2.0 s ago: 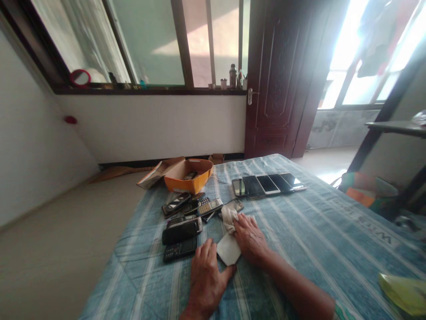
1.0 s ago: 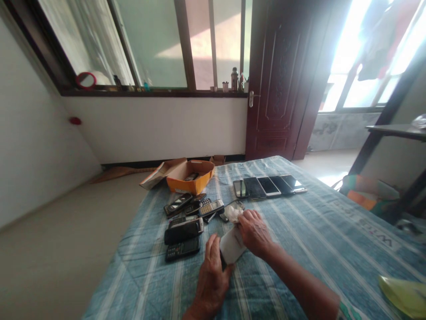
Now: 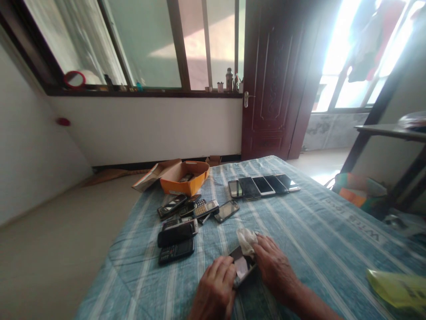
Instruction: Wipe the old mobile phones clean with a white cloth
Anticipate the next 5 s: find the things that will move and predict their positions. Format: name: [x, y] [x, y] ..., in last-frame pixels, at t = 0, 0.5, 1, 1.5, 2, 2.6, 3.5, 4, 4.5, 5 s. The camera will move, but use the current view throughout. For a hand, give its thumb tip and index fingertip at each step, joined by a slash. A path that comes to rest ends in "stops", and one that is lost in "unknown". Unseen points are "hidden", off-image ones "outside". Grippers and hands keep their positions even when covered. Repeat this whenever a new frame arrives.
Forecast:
white smartphone: [246, 262] [244, 261] [244, 259] [245, 261] [242, 259] [244, 254] stops
white cloth: [247, 241] [244, 238] [233, 247] [228, 246] [242, 236] [250, 223] [230, 239] [229, 241] [230, 241] [234, 250]
left hand: [226, 285]/[238, 269] [226, 287]/[238, 268] [232, 286]/[236, 267] [232, 282]/[232, 261] [229, 282]/[232, 260] [228, 278]/[230, 251] [234, 274]/[229, 252] [232, 275]/[231, 255] [231, 274]/[234, 259] [231, 272]/[231, 261]
right hand: [259, 254]/[249, 253] [257, 249]/[247, 251] [246, 249]/[239, 252] [238, 260]/[230, 263] [244, 259]/[239, 245] [252, 237]/[248, 227] [239, 265]/[224, 247] [238, 271]/[223, 249] [234, 261]/[221, 244] [234, 265]/[229, 270]

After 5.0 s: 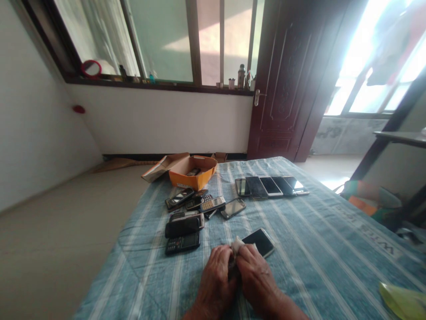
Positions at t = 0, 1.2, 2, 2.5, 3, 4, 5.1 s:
white cloth: [239, 246] [242, 249] [242, 243] [241, 236] [250, 232] [258, 227] [256, 239]
left hand: [236, 267]/[236, 257] [235, 270]/[234, 249] [236, 269]/[233, 247] [236, 270]/[228, 244] [235, 272]/[235, 247] [235, 273]/[238, 254] [236, 277]/[238, 254]
right hand: [238, 261]/[234, 266] [239, 270]/[230, 272] [236, 265]/[230, 268] [230, 256]/[224, 252] [251, 242]/[245, 246] [261, 236]/[252, 238] [262, 255]/[248, 251]

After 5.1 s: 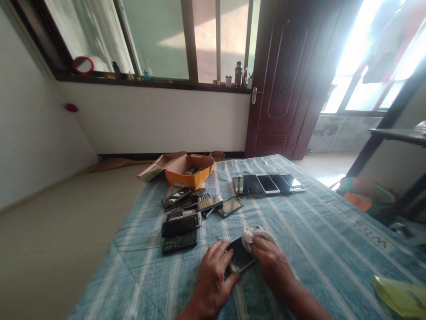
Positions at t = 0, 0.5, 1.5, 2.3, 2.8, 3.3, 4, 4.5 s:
white cloth: [253, 237] [248, 247] [267, 235] [255, 236] [255, 230] [244, 231] [245, 228] [250, 235]
right hand: [258, 253]/[245, 249] [254, 263]/[241, 257] [276, 251]/[259, 242] [259, 249]/[247, 247] [262, 241]/[248, 241] [247, 243]/[239, 248] [249, 240]/[242, 245] [256, 250]/[244, 251]

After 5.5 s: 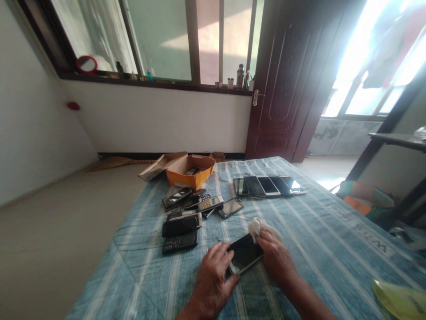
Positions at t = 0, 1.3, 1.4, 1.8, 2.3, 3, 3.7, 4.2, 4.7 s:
white cloth: [260, 230] [263, 234] [262, 235] [253, 242] [255, 235] [258, 235] [246, 238] [243, 235] [244, 233]
right hand: [264, 245]/[253, 247] [269, 251]/[254, 246] [267, 254]/[251, 246] [260, 262]/[243, 250] [261, 253]/[245, 244] [263, 253]/[250, 245] [250, 260]/[236, 248] [242, 251]/[233, 251] [244, 248]/[236, 250]

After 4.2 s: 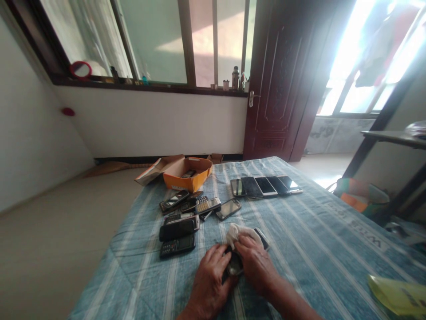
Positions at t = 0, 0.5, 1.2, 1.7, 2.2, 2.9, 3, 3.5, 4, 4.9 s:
white cloth: [240, 236] [241, 234] [236, 239] [236, 242] [234, 243] [234, 244] [233, 242] [234, 245] [234, 243] [258, 228]
left hand: [234, 274]/[235, 255] [233, 274]/[235, 256] [234, 271]/[230, 248] [232, 269]/[227, 244] stops
right hand: [240, 253]/[231, 253] [242, 249]/[234, 251] [234, 262]/[224, 259] [229, 266]/[223, 265] [227, 269]/[223, 274] [228, 269]/[223, 274] [226, 266]/[221, 269] [228, 271]/[223, 273] [230, 269]/[222, 268] [259, 243]/[248, 240]

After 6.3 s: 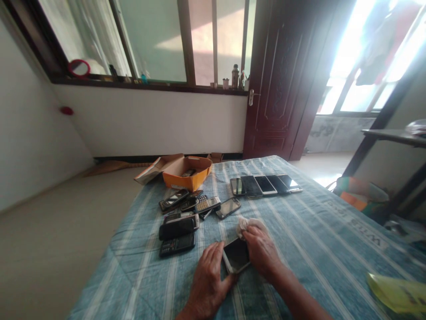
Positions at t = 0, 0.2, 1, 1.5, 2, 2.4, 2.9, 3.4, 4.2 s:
white cloth: [248, 227] [234, 237] [236, 242] [257, 230] [254, 233] [239, 245] [252, 235] [236, 239] [249, 230]
right hand: [246, 240]/[239, 241] [231, 256]/[224, 257] [235, 263]/[225, 263] [258, 244]/[247, 239] [256, 248]/[245, 247] [245, 262]/[235, 265] [254, 249]/[243, 248] [238, 250]/[230, 258] [253, 245]/[241, 242]

